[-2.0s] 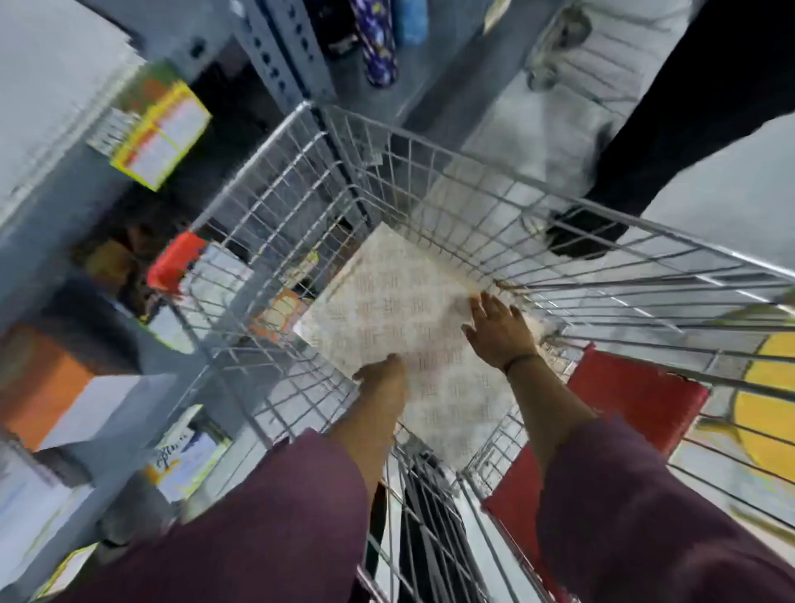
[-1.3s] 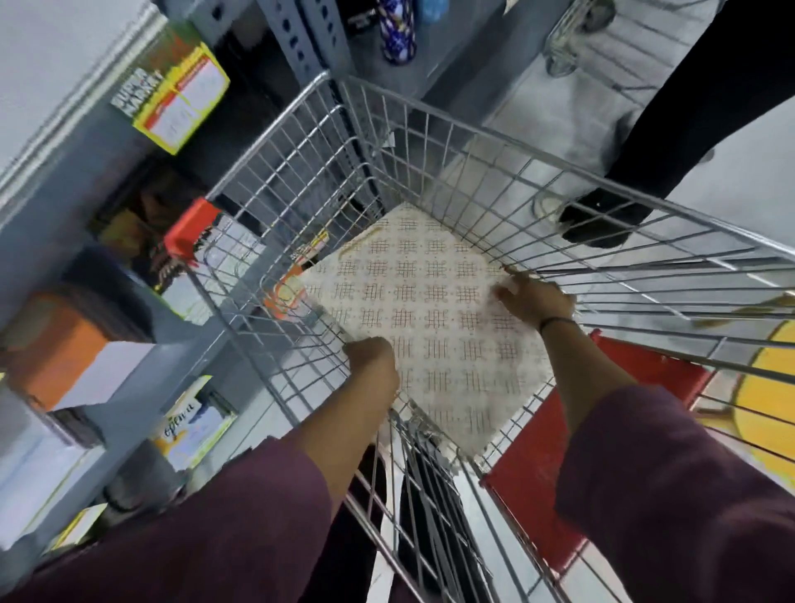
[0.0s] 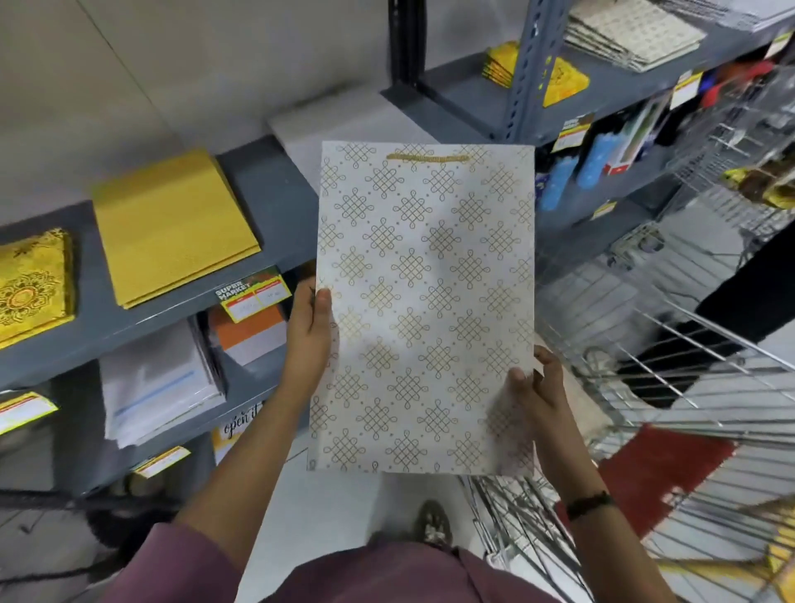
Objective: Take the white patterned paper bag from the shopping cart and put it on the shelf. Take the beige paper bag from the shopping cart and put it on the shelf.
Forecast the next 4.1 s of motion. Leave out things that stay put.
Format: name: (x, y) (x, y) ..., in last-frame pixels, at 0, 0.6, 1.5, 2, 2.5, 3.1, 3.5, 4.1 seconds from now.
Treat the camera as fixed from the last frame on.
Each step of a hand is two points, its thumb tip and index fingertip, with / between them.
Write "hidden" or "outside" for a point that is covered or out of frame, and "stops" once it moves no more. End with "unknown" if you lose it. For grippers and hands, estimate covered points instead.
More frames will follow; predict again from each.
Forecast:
white patterned paper bag: (425, 308) (391, 194) (367, 149) stops
beige paper bag: (578, 404) (578, 404) (578, 404) (578, 404) (524, 386) (518, 380) (509, 332) (390, 254)
left hand: (323, 291)/(335, 291) (305, 218)/(297, 195) (320, 163)/(310, 139) (504, 341)/(496, 343) (509, 400)/(492, 408) (488, 357)/(471, 353) (456, 294)/(451, 301) (299, 255)/(302, 234)
right hand: (515, 367)/(523, 347) (467, 199)/(461, 194) (452, 127)/(455, 123) (548, 355)/(548, 351) (551, 386)/(567, 379) (546, 370)/(559, 389) (554, 325)/(562, 340) (446, 272)/(459, 267)

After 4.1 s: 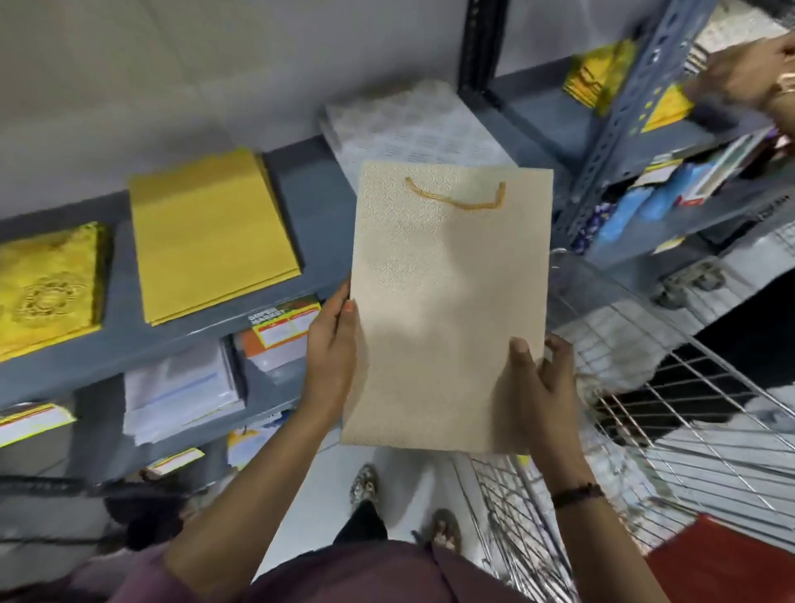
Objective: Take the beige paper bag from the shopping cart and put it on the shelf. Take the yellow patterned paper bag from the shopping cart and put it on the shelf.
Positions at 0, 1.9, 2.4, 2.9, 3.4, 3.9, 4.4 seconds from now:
beige paper bag: (447, 308) (217, 238) stops
yellow patterned paper bag: hidden (524, 391) (523, 397) (521, 402) (557, 337) (500, 288) (247, 252)
left hand: (345, 301)/(349, 274) (519, 360)/(519, 358) unknown
right hand: (512, 340)/(526, 334) (568, 401)/(564, 393) unknown

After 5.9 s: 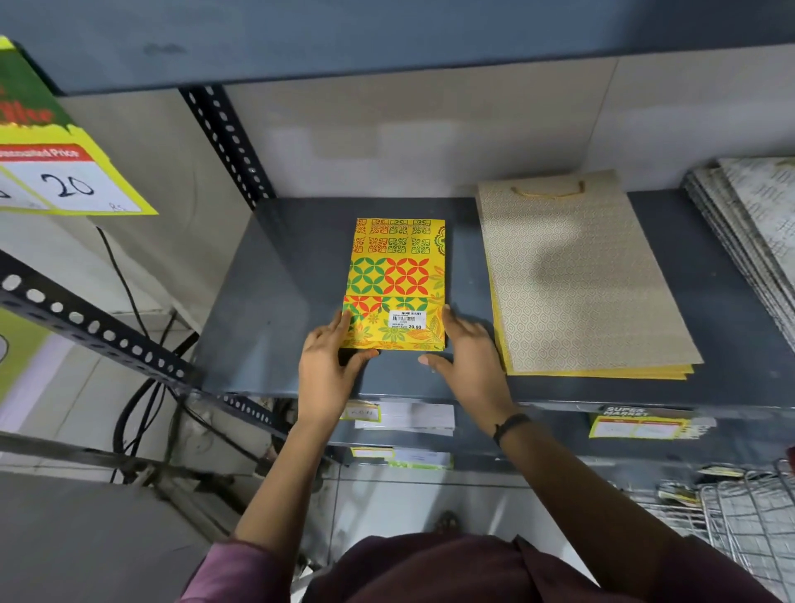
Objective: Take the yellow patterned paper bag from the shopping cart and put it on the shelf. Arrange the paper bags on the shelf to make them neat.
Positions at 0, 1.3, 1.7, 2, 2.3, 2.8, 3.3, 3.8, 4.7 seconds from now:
white patterned paper bag: (768, 224) (768, 224) (768, 224) (768, 224) (768, 224) (768, 224) outside outside outside
yellow patterned paper bag: (396, 283) (365, 279) stops
left hand: (374, 353)/(345, 314) (539, 388)/(504, 296) (521, 384)/(499, 295) (520, 379)/(499, 298) (524, 380)/(502, 304) (537, 379)/(504, 301) outside/(791, 320) outside outside
right hand: (421, 355)/(444, 304) (636, 372)/(677, 299) (647, 382)/(673, 314) (653, 374)/(669, 319) (657, 372)/(671, 323) (663, 375)/(675, 325) outside outside outside

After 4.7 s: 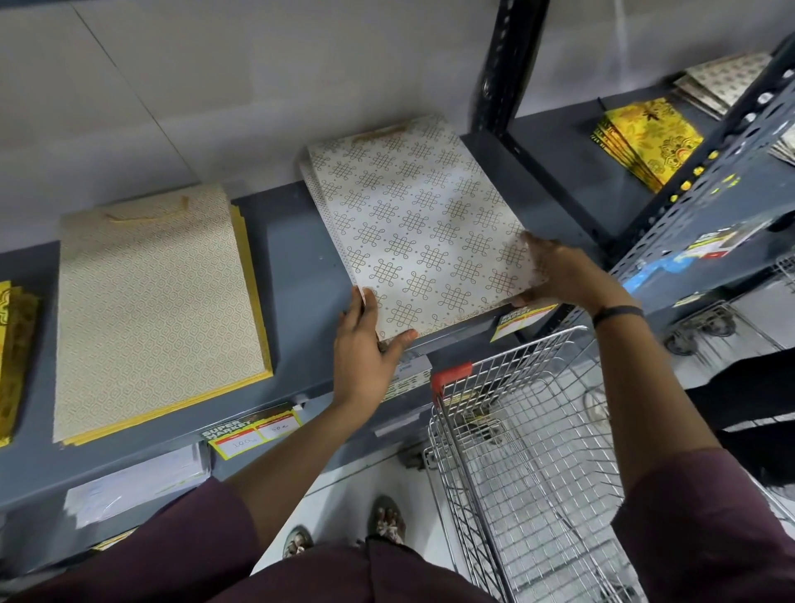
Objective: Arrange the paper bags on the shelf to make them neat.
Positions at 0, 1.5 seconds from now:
left hand: (411, 331)/(367, 290) (401, 340)/(381, 300)
right hand: (515, 307)/(524, 232) (463, 307)/(464, 277)

